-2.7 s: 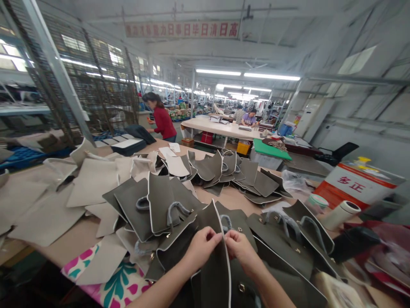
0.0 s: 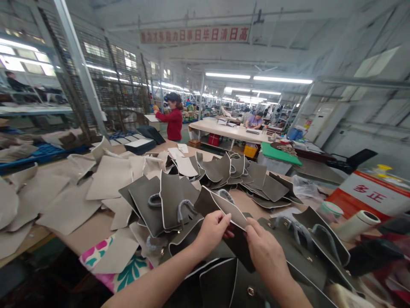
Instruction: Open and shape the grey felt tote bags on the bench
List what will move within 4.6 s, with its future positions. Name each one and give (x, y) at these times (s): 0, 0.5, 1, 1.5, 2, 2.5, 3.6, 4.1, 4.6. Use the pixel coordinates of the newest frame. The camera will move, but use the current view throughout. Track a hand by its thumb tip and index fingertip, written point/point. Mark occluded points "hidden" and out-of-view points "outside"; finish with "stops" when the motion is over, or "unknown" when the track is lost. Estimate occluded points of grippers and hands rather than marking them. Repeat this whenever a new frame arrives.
dark grey tote bag with white edging: (224, 222) (240, 244) (241, 254) (241, 263) (242, 253) (242, 266) (241, 255) hidden hidden
dark grey tote bag with wrapped handles: (179, 201) (179, 201) (179, 201) (179, 201) (179, 201) (179, 201) (179, 201) (177, 197) (172, 193)
left hand: (230, 216)/(230, 227) (215, 221)/(218, 222) (234, 228)/(235, 230) (234, 231)/(238, 235) (234, 234)/(236, 234) (241, 239)/(239, 245) (208, 235)/(206, 239) (195, 197)/(196, 194) (172, 196)/(172, 186)
right hand: (250, 235)/(246, 237) (264, 218)/(265, 223) (260, 221)/(263, 225) (259, 230)/(255, 221) (256, 231)/(256, 233) (248, 241)/(248, 246) (278, 246)/(272, 246) unknown

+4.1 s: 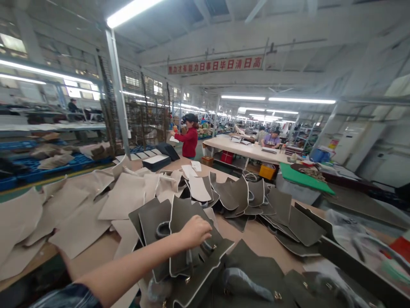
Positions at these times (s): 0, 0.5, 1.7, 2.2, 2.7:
dark grey tote bag with wrapped handles: (191, 235) (185, 223) (175, 215) (173, 209) (168, 224)
dark grey tote bag with beige lining: hidden hidden (192, 193) (197, 210) hidden
left hand: (211, 236)/(212, 231) (184, 226)/(185, 212) (175, 225)/(181, 213) (186, 203)/(184, 194) (169, 217)/(170, 217)

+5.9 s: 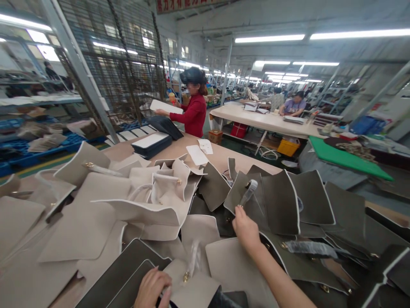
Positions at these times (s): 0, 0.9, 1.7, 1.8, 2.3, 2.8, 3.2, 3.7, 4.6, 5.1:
dark grey tote bag with wrapped handles: (170, 295) outside stops

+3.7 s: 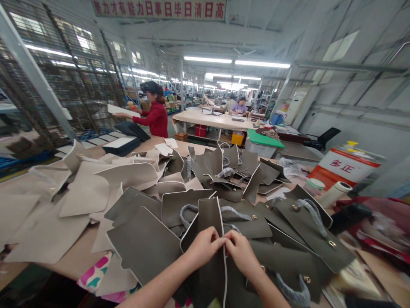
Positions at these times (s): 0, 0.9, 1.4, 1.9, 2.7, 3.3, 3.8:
dark grey tote bag with white edging: (213, 252) (218, 241) (226, 215) (218, 211) (228, 238) (225, 248) (227, 254)
left hand: (223, 239)/(218, 244) (222, 226)/(220, 234) (221, 214)/(218, 224) (223, 205)/(224, 215) (220, 217)/(220, 219) (229, 220)/(227, 224) (227, 231)/(222, 235)
right hand: (226, 239)/(225, 245) (231, 234)/(227, 229) (247, 226)/(244, 223) (244, 220)/(240, 220) (247, 214)/(251, 218) (247, 219)/(247, 218) (242, 231)/(248, 236)

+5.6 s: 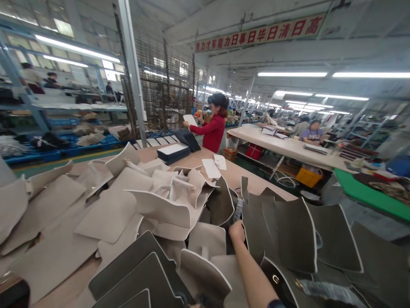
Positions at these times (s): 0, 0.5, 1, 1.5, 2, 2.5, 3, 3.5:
dark grey tote bag with white edging: (255, 224) outside hidden hidden hidden hidden hidden hidden

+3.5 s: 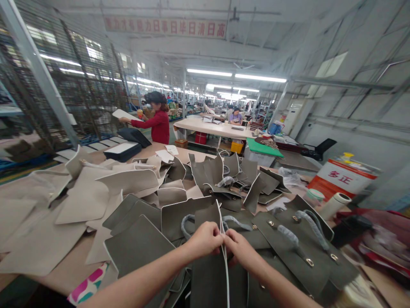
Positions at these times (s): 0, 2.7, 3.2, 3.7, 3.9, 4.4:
dark grey tote bag with white edging: (217, 257) hidden hidden (223, 214) (223, 225) (222, 233)

